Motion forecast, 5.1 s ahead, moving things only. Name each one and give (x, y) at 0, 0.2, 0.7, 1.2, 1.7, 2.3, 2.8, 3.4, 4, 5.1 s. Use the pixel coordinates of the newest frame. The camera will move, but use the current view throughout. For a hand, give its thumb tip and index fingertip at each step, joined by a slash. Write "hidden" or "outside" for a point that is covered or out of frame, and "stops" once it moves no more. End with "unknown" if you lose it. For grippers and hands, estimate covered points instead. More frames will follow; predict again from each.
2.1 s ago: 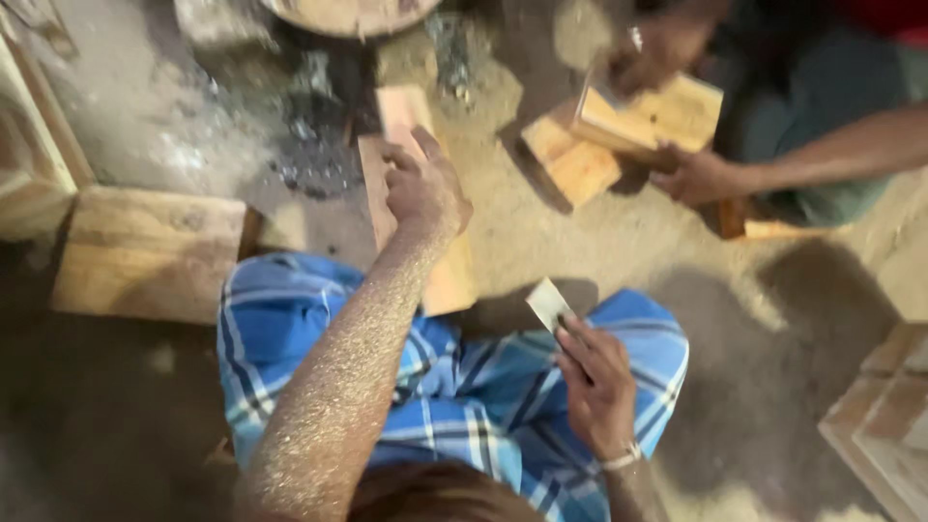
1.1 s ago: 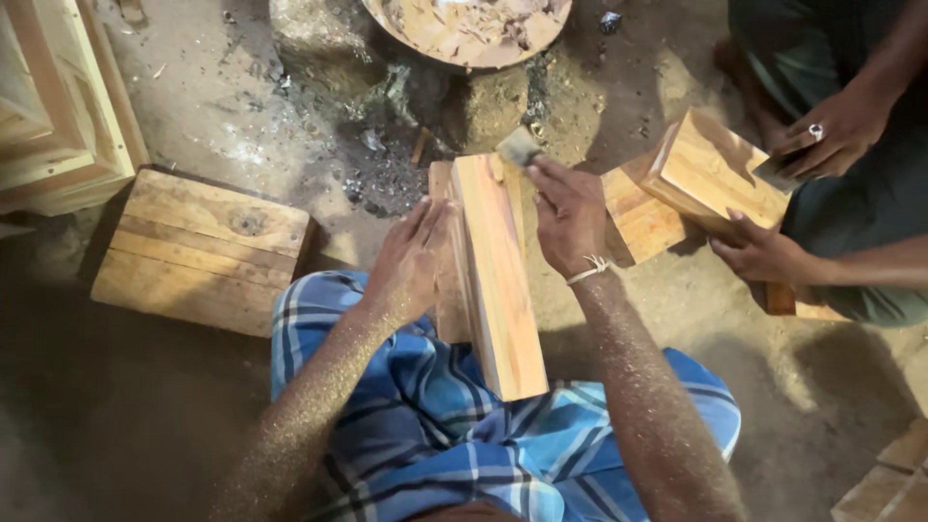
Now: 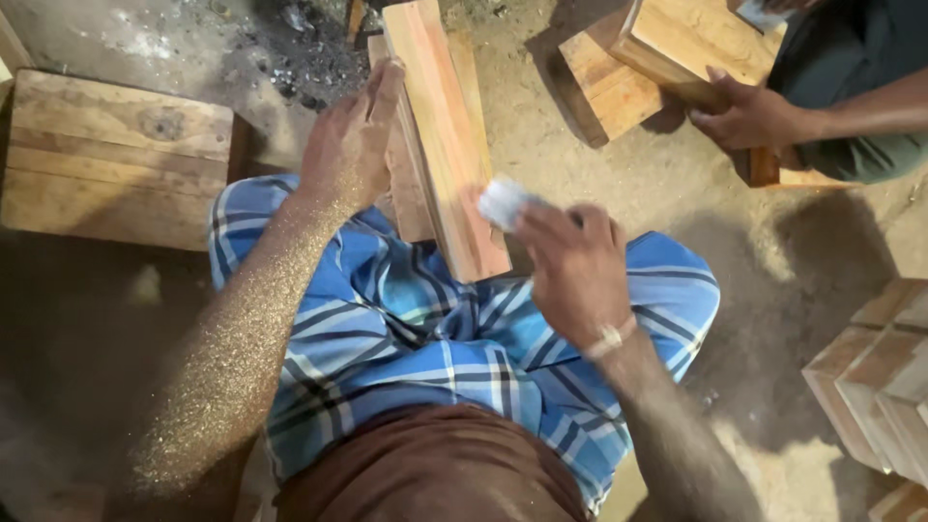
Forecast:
angled wooden box: (442, 145) (443, 145) (463, 179) (437, 55) (472, 130) (475, 125) (472, 117) (456, 104) (456, 108) (459, 100)
putty knife with black handle: (522, 212) (551, 292) outside (549, 3) (587, 91) outside (577, 263) (597, 158) outside (542, 93)
left hand: (372, 142)/(385, 62) (368, 145)/(385, 65) (473, 60)/(416, 7) (510, 141)/(439, 94) (537, 266)/(485, 180) (494, 253)/(431, 97) (509, 116)/(443, 19) (438, 198)/(490, 133) (440, 201)/(455, 118) (437, 216)/(432, 108)
right hand: (549, 263)/(529, 235) (567, 336)/(545, 307) outside outside (597, 125)/(599, 62) (569, 67)/(531, 16) (588, 319)/(572, 280) (600, 190)/(602, 140) (521, 40)/(496, 0) (591, 162)/(558, 125)

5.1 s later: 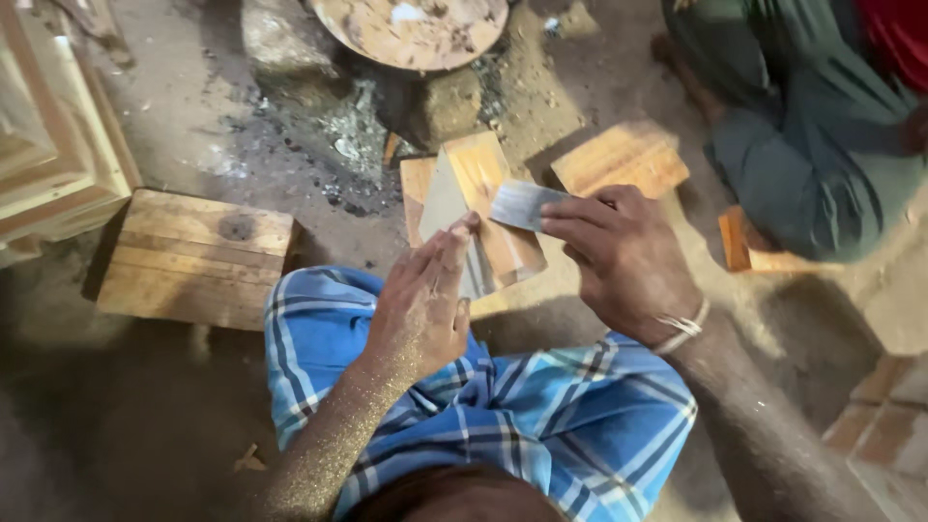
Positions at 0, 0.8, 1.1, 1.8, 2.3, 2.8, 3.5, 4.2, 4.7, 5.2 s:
angled wooden box: (478, 215) (477, 216) (470, 212) (455, 194) (470, 262) (467, 257) (465, 253) (464, 246) (459, 240) (454, 236)
putty knife with black handle: (539, 209) (571, 270) (561, 248) (438, 15) (467, 64) (477, 184) (512, 248) (506, 178) (533, 322) (530, 348)
left hand: (460, 300)/(460, 221) (463, 306)/(462, 217) (483, 321)/(462, 229) (487, 260)/(444, 229) (501, 241)/(424, 199) (451, 218)/(430, 195) (447, 213)/(428, 190) (438, 199)/(426, 179) stops
right hand: (580, 257)/(553, 231) (635, 320)/(583, 282) (631, 304)/(579, 262) (476, 26)/(460, 17) (489, 59)/(483, 62) (490, 215)/(484, 185) (543, 290)/(513, 258) (520, 214)/(506, 195) (552, 364)/(539, 347) (556, 387)/(535, 362)

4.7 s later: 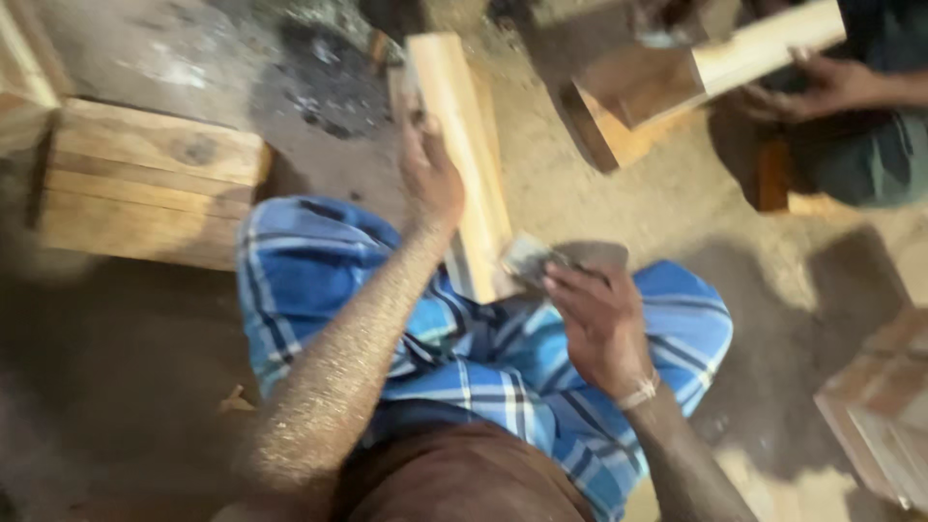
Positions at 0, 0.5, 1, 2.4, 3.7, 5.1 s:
putty knife with black handle: (539, 265) (535, 295) (541, 278) (497, 54) (556, 292) (566, 266)
left hand: (433, 119)/(414, 92) (430, 114)/(412, 90) (436, 110)/(405, 79) (429, 195)/(438, 139) (425, 161)/(427, 132) (422, 196)/(429, 133)
right hand: (557, 312)/(545, 294) (560, 337)/(539, 310) (580, 333)/(541, 297) (508, 100)/(493, 65) (584, 332)/(558, 300) (614, 303)/(571, 273)

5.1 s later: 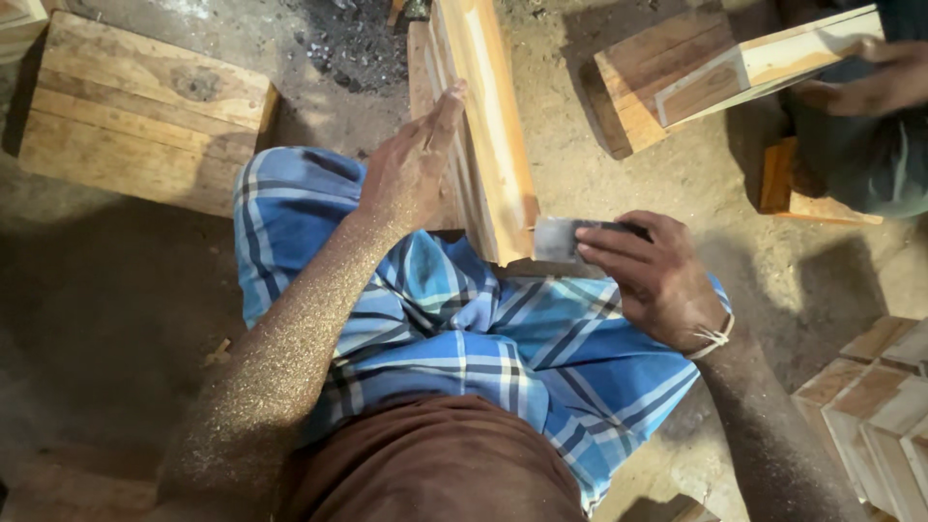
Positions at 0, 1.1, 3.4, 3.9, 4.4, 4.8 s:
angled wooden box: (481, 128) (483, 137) (471, 117) (446, 124) (408, 133) (458, 76)
putty knife with black handle: (577, 241) (583, 273) (629, 164) (639, 235) (677, 171) outside
left hand: (434, 159)/(451, 90) (427, 133)/(469, 79) (427, 135)/(424, 73) unknown
right hand: (621, 282)/(582, 247) (618, 320)/(587, 285) (603, 197)/(625, 169) (629, 262)/(635, 236) (673, 204)/(676, 172) outside

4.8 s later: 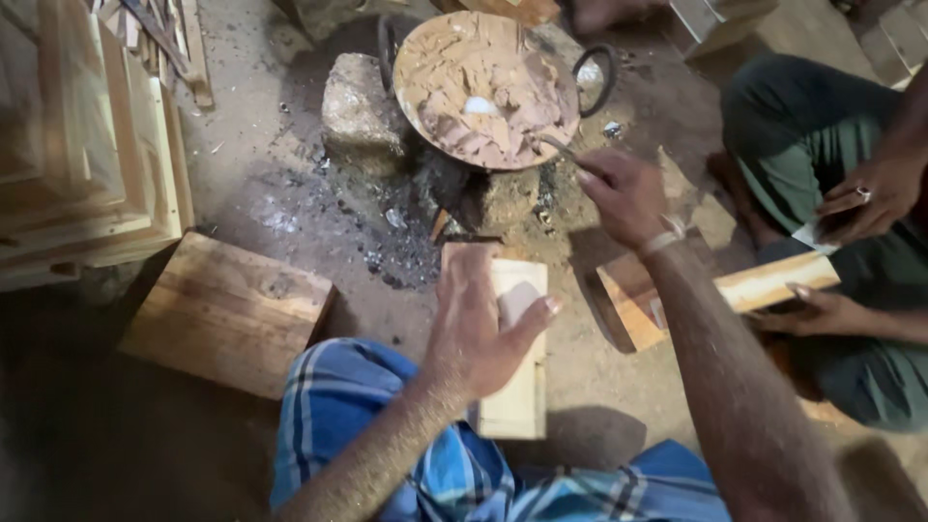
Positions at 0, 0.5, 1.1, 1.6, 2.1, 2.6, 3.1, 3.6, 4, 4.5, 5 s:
angled wooden box: (510, 348) (512, 323) (536, 343) (533, 338) (530, 337) (534, 329) (533, 330) (438, 339) (469, 336) (492, 284) (488, 346)
putty knife with black handle: (566, 152) (508, 122) (574, 182) (586, 304) (573, 256) (602, 388) (641, 452) (603, 461) (625, 456) (613, 452) (573, 332)
left hand: (550, 303)/(486, 242) (533, 292)/(498, 259) (525, 312)/(485, 251) (522, 335)/(506, 281) (524, 328)/(498, 273) (523, 330)/(504, 278) (521, 329)/(498, 277) (444, 302)/(359, 226) (473, 410)/(447, 325) (481, 333)/(434, 255) (522, 311)/(472, 250)
right hand: (583, 177)/(581, 157) (521, 132)/(518, 134) (597, 183)/(588, 175) (588, 350)/(590, 309) (613, 312)/(583, 282) (631, 450)/(624, 415) (669, 518)/(636, 468) (621, 503)/(615, 460) (635, 478)/(626, 444) (629, 465)/(619, 433) (586, 325)/(569, 325)

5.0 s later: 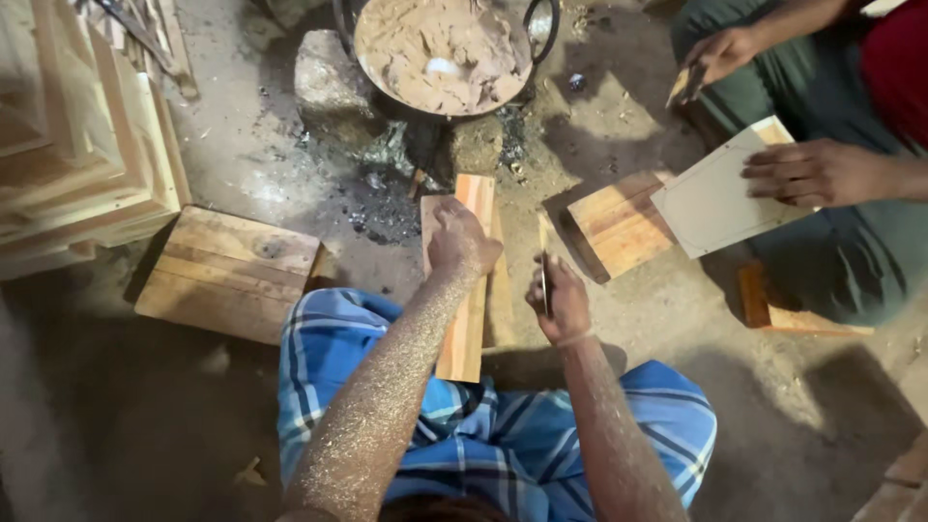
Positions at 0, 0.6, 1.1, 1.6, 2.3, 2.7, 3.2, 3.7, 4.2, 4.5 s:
angled wooden box: (464, 283) (473, 288) (474, 287) (480, 284) (480, 279) (476, 283) (512, 292) (489, 253) (503, 251) (494, 248)
putty knife with black handle: (545, 265) (531, 245) (518, 196) (517, 295) (518, 375) (568, 373) (647, 340) (493, 205) (514, 182) (585, 265)
left hand: (492, 247)/(440, 196) (466, 218)/(448, 204) (468, 216)/(453, 206) (469, 215)/(460, 208) (477, 209)/(450, 194) (513, 223)/(465, 166) (452, 291)/(501, 222) (439, 247)/(482, 193) (448, 243)/(499, 189) (444, 244)/(488, 184)
right hand: (557, 257)/(541, 259) (541, 239)/(531, 229) (521, 230)/(519, 206) (527, 324)/(520, 301) (529, 408)/(516, 380) (572, 408)/(573, 381) (646, 378)/(648, 338) (537, 241)/(516, 213) (559, 228)/(522, 200) (631, 323)/(587, 287)

